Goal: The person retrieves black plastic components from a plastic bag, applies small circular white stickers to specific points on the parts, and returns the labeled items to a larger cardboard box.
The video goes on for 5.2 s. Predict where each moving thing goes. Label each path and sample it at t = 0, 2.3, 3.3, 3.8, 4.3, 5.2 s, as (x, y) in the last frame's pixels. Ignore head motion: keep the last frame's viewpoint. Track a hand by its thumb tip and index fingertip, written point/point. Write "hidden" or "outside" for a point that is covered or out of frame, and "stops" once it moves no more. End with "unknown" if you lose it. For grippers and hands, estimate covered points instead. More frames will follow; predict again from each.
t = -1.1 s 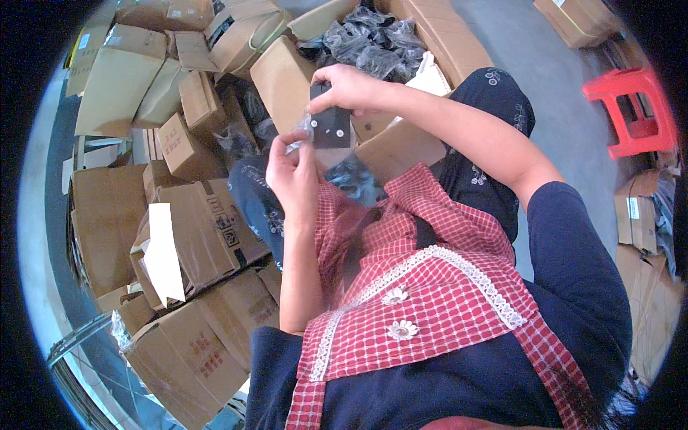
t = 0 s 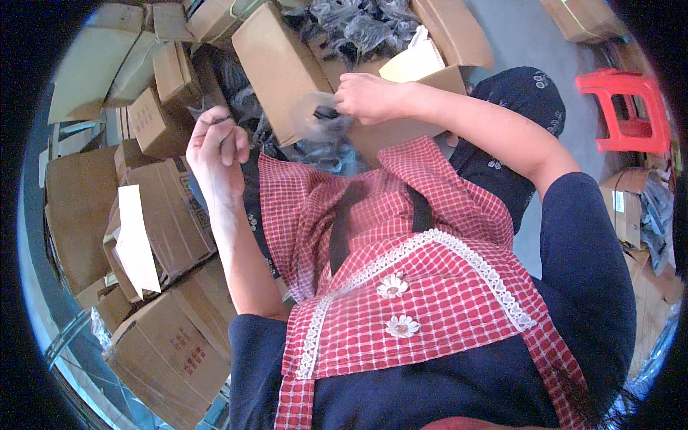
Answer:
left hand: (226, 123)/(227, 111) (363, 148)/(353, 125) unknown

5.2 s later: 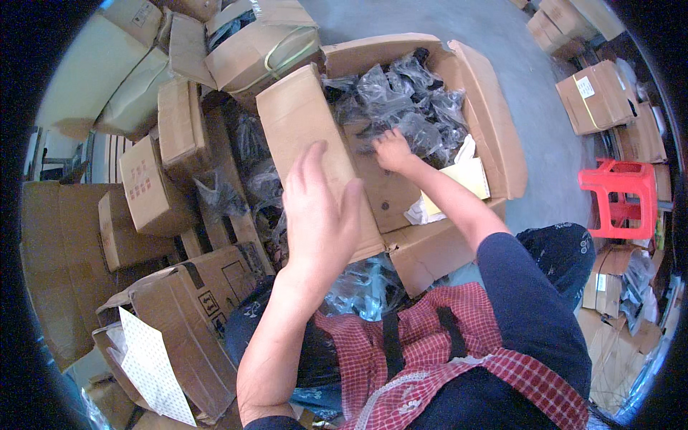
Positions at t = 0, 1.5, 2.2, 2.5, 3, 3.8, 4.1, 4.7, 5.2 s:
stack of flat black plastic parts: (378, 131) (425, 193) (440, 206) (464, 165) (490, 132) (414, 186) (420, 176) (408, 198) (365, 214)
clear plastic bag: (378, 131) (440, 217) (453, 227) (444, 185) (461, 239) stops
yellow-backed sticker sheet: (456, 185) (456, 185) (456, 185) (456, 185) (456, 185) (456, 185) (456, 185) (456, 185) (439, 186)
left hand: (347, 185)/(312, 143) (396, 175)/(418, 168) (423, 173)/(445, 174) (386, 145)/(403, 154) (397, 202)/(402, 179) (406, 151)/(417, 151) (401, 127)/(415, 139) (437, 182)/(449, 177) (376, 193)/(382, 197)
right hand: (384, 152)/(378, 141) (459, 209)/(461, 180) (473, 208)/(463, 168) (490, 165)/(480, 141) (517, 138)/(506, 124) (435, 195)/(413, 216) (454, 165)/(434, 160) (441, 188)/(420, 177) (455, 188)/(458, 186)

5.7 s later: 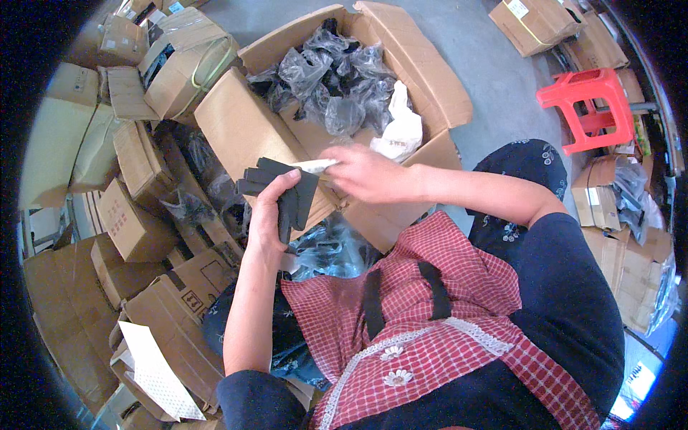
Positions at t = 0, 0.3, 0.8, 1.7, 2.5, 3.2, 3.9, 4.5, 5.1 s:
stack of flat black plastic parts: (287, 191) (281, 182) (276, 144) (273, 147) (303, 147) (280, 139) (281, 139) (300, 148) (312, 154)
yellow-backed sticker sheet: (320, 168) (326, 178) (385, 198) (381, 126) (335, 178) (282, 151) (289, 151) (284, 169) (276, 196)
left hand: (292, 171)/(300, 172) (290, 163)/(298, 156) (289, 125)/(297, 121) (285, 130)/(288, 112) (307, 111)/(318, 111) (267, 106)/(283, 108) (266, 108)/(279, 106) (286, 103)/(312, 112) (302, 106)/(322, 106)
right hand: (340, 180)/(329, 169) (358, 145)/(351, 141) (382, 108)/(374, 101) (367, 91)/(367, 71) (343, 128)/(339, 120) (363, 86)/(357, 68) (362, 83)/(363, 73) (335, 152)/(323, 142) (331, 134)/(334, 129)

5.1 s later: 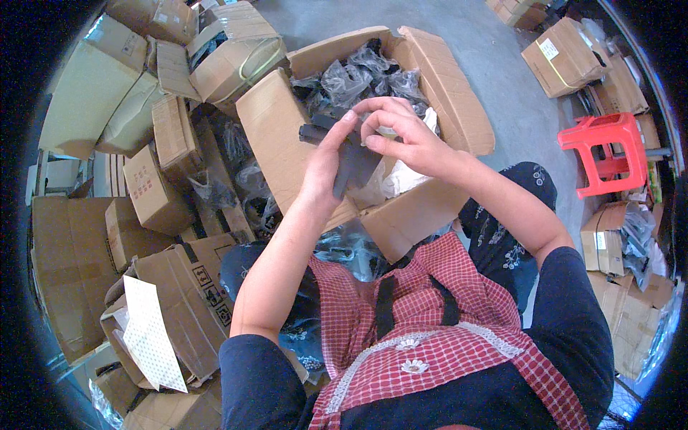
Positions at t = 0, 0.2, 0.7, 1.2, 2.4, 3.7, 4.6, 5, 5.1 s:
stack of flat black plastic parts: (349, 157) (354, 159) (353, 152) (351, 152) (349, 143) (320, 146) (321, 163) (336, 150) (341, 149)
yellow-backed sticker sheet: (385, 133) (387, 135) (392, 138) (391, 150) hidden (384, 151) (370, 154) (389, 159) (393, 168)
left hand: (348, 113)/(364, 117) (353, 119)/(368, 120) (342, 119)/(360, 129) (339, 113)/(359, 124) (343, 114)/(358, 121) (315, 119)/(330, 117) (317, 135)/(336, 137) (338, 117)/(362, 119) (343, 117)/(366, 118)
right hand: (370, 142)/(372, 138) (371, 144)/(374, 135) (393, 112)/(394, 100) (375, 163)/(367, 129) (391, 138)/(374, 112) (396, 124)/(400, 116) (370, 154)/(363, 131) (384, 134)/(383, 119) (388, 134)/(387, 119)

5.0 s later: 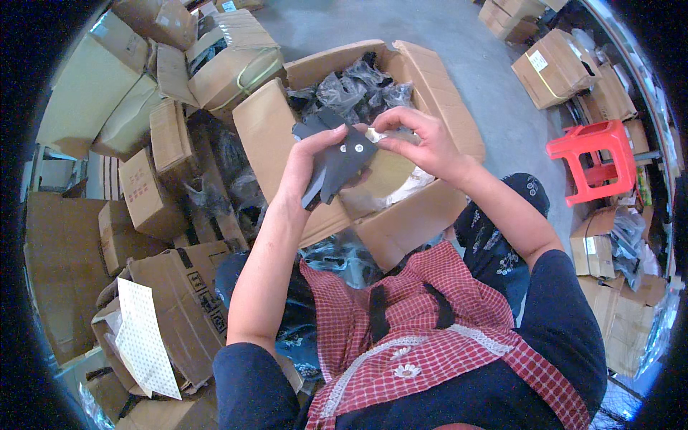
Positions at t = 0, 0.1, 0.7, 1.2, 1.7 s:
yellow-backed sticker sheet: (387, 167) (391, 176) (393, 174) (396, 178) (399, 182)
left hand: (339, 125)/(362, 128) (344, 125)/(365, 128) (351, 133)/(366, 141) (352, 135)/(368, 141) (354, 138)/(369, 146)
right hand: (383, 143)/(382, 128) (386, 143)/(385, 129) (390, 149)/(389, 139) stops

